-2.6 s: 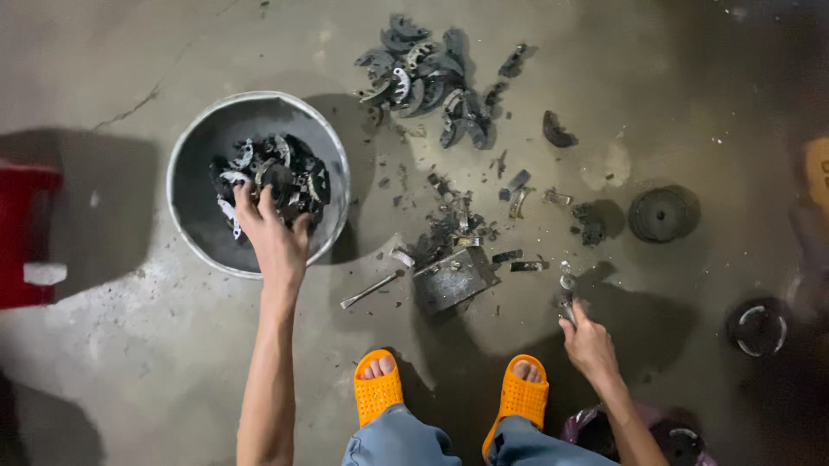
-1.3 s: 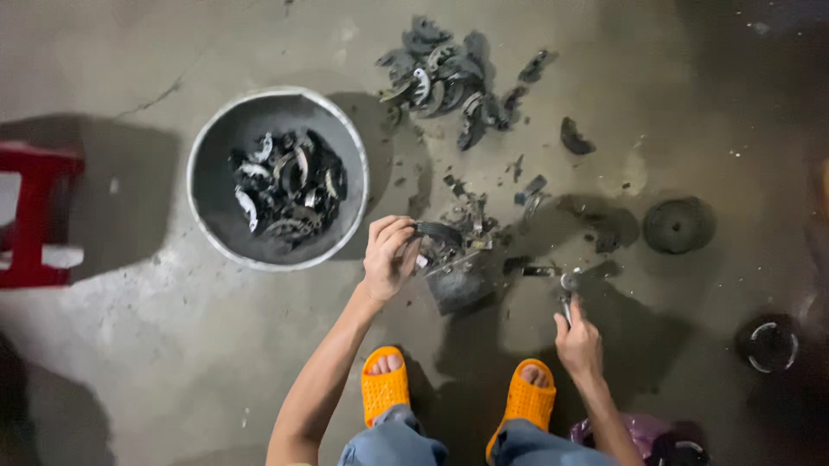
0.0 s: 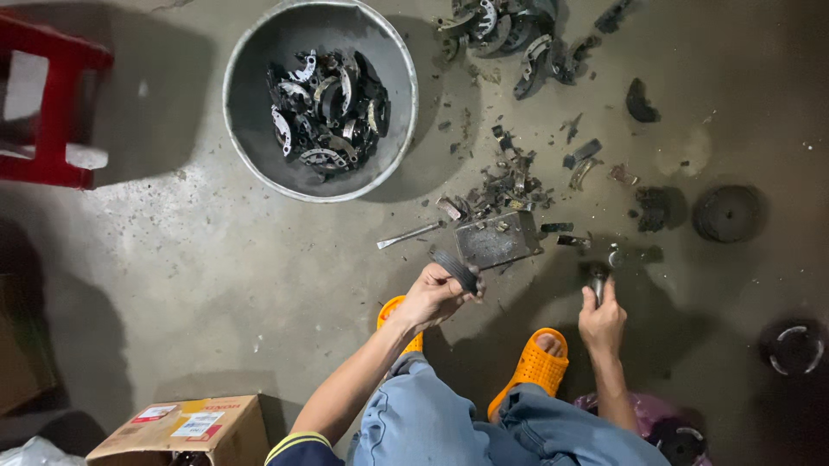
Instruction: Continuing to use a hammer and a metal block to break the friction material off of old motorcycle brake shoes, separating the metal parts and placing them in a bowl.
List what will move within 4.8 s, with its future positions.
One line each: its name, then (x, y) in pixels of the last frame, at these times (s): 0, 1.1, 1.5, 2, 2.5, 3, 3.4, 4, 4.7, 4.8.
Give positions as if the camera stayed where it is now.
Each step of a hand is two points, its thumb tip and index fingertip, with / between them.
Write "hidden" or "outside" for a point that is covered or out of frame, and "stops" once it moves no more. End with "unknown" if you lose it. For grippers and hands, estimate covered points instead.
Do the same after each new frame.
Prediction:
brake shoe with silver side: (532, 62) (532, 62) (530, 66) (397, 90) (381, 80) stops
grey curved brake shoe: hidden hidden hidden (532, 70) (532, 70) (530, 88) (502, 136) hidden hidden hidden
left hand: (469, 287)/(479, 278) (512, 108)/(501, 105) (525, 79)/(524, 89) (388, 114)/(392, 109) (482, 125)/(469, 96) (537, 106)/(534, 93) (499, 159)/(498, 142) (276, 84)/(276, 41) (471, 71)/(473, 71) (477, 81)/(483, 69)
right hand: (590, 294)/(606, 285) (587, 301)/(607, 288) (589, 306)/(608, 302) (594, 299)/(614, 286) (591, 299)/(611, 288) (589, 302)/(610, 297) (591, 292)/(611, 281) (588, 291)/(610, 277) (589, 296)/(608, 291) (589, 297)/(607, 291)

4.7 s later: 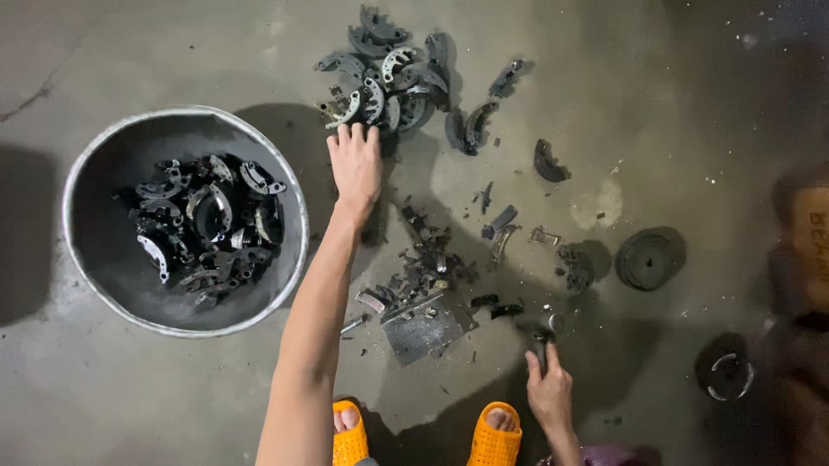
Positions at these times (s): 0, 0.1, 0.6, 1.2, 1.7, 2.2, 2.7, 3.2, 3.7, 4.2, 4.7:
metal hammer: (541, 335) (539, 336) (527, 329) (491, 298) (485, 346) (441, 338) (449, 328) (467, 336) (478, 349) (476, 356) (463, 359)
brake shoe with dark lining: (367, 132) (369, 135) (410, 257) (393, 347) (406, 327) (404, 323) (404, 323) (403, 326) (401, 320) (390, 330) (406, 323)
left hand: (367, 149)/(370, 148) (377, 157)/(381, 143) (397, 289)/(394, 286) (377, 373)/(386, 371) (411, 354)/(402, 348) (414, 349)/(407, 347) (413, 352)/(407, 352) (412, 355)/(404, 355) (412, 348)/(403, 350) (401, 355)/(396, 353) (402, 339)/(396, 335)
right hand: (530, 360)/(549, 346) (530, 361)/(548, 347) (523, 365)/(533, 342) (482, 324)/(493, 305) (482, 380)/(494, 359) (442, 363)/(447, 345) (446, 356)/(460, 336) (461, 368)/(482, 351) (473, 379)/(481, 389) (469, 388)/(474, 373) (466, 392)/(472, 377)

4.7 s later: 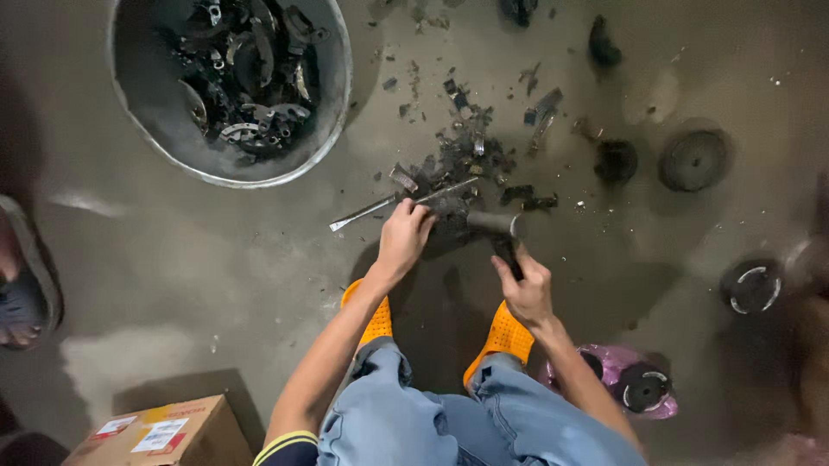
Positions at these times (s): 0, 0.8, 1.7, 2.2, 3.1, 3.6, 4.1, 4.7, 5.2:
metal hammer: (497, 233) (468, 223) (578, 250) (607, 262) (588, 228) (544, 188) (521, 162) (498, 172) (449, 182)
flat steel chisel: (363, 212) (363, 212) (363, 212) (363, 212) (379, 202) (426, 194) (433, 196) (427, 195) (430, 206)
brake shoe with dark lining: (438, 208) (445, 221) (444, 219) (451, 211) (463, 214) stops
left hand: (432, 224)/(426, 220) (445, 234)/(440, 229) (444, 243)/(428, 226) (452, 238)/(446, 208) (386, 223)/(383, 215) (444, 208)/(444, 199) (443, 212)/(445, 202) (442, 210)/(442, 203) (445, 224)/(446, 218)
right hand: (498, 264)/(505, 250) (474, 249)/(477, 241) (573, 284)/(588, 259) (607, 291)/(617, 271) (598, 258)/(600, 239) (569, 223)/(561, 193) (541, 197)/(530, 157) (524, 209)/(509, 167) (477, 213)/(480, 209)

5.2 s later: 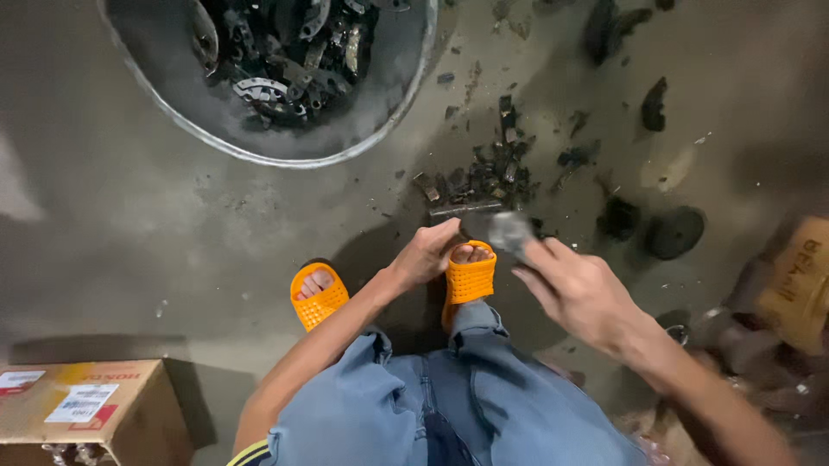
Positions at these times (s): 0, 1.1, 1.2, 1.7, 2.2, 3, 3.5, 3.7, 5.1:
metal hammer: (503, 233) (540, 220) (540, 220) (536, 226) (501, 216) (572, 192) (535, 193) (537, 180) hidden
flat steel chisel: (456, 230) (467, 225) (468, 224) (466, 229) (471, 223) (479, 213) (475, 213) (442, 179) (423, 155)
brake shoe with dark lining: (471, 232) (471, 232) (471, 232) (471, 232) (471, 232) (471, 232) (471, 232) (471, 232) (305, 38)
left hand: (461, 248)/(466, 245) (463, 240)/(478, 230) (463, 241)/(477, 231) (471, 250)/(473, 240) (482, 256)/(493, 233) (472, 231)/(481, 228) (478, 228)/(483, 221) (431, 198)/(434, 185) (353, 85)/(307, 39)
right hand: (524, 275)/(529, 272) (560, 269)/(560, 226) (560, 268)/(558, 231) (553, 275)/(541, 236) (535, 252)/(519, 216) (589, 242)/(593, 201) (551, 236)/(551, 199) (547, 231)/(554, 190) unknown

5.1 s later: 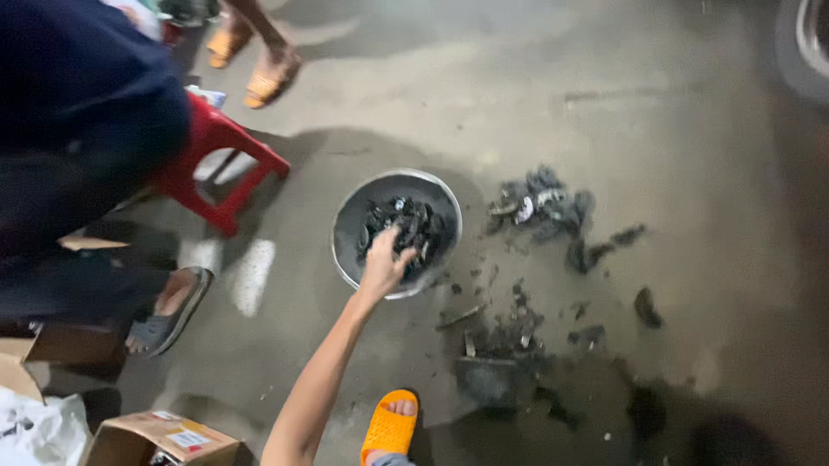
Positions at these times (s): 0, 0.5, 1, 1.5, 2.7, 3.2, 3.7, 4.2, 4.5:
brownish curved brake shoe: hidden (501, 211) (508, 219) (500, 278) (375, 229) stops
worn black brake shoe: hidden hidden hidden hidden (510, 233) (493, 302) (484, 385) (493, 382) (490, 389)
left hand: (415, 257)/(400, 238) (491, 247)/(486, 231) (504, 224)/(504, 218) (486, 291)/(483, 301) (504, 250)/(502, 239) (477, 323)/(483, 308) (474, 416)/(480, 397) (477, 387)/(480, 380) (472, 400)/(471, 384)

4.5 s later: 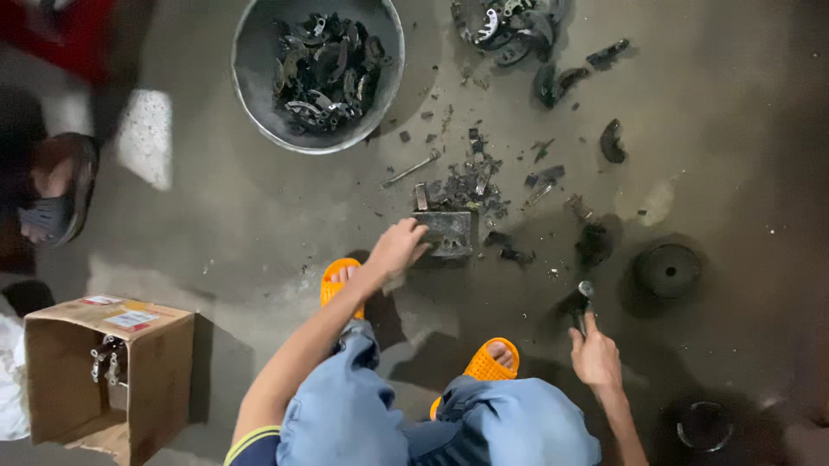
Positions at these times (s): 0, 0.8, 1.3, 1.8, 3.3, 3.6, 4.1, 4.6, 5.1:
metal hammer: (579, 302) (589, 314) (565, 288) (532, 254) (460, 197) (472, 250) (509, 275) (503, 240) (493, 226)
flat steel chisel: (411, 168) (427, 162) (396, 173) (433, 219) (443, 228) (449, 237) (459, 240) (439, 215) (437, 228)
left hand: (426, 251)/(425, 236) (411, 190)/(412, 172) (391, 195)/(396, 178) (435, 238)/(443, 229) (441, 245)/(450, 239) (428, 252)/(448, 245) (438, 253)/(455, 246) (438, 237)/(443, 229) (433, 247)/(445, 234)
right hand: (574, 337)/(590, 318) (576, 334)/(602, 325) (557, 319)/(576, 298) (527, 289)/(540, 261) (469, 229)/(459, 205) (483, 275)/(475, 242) (502, 300)/(514, 282) (490, 261)/(502, 263) (488, 262)/(499, 264)

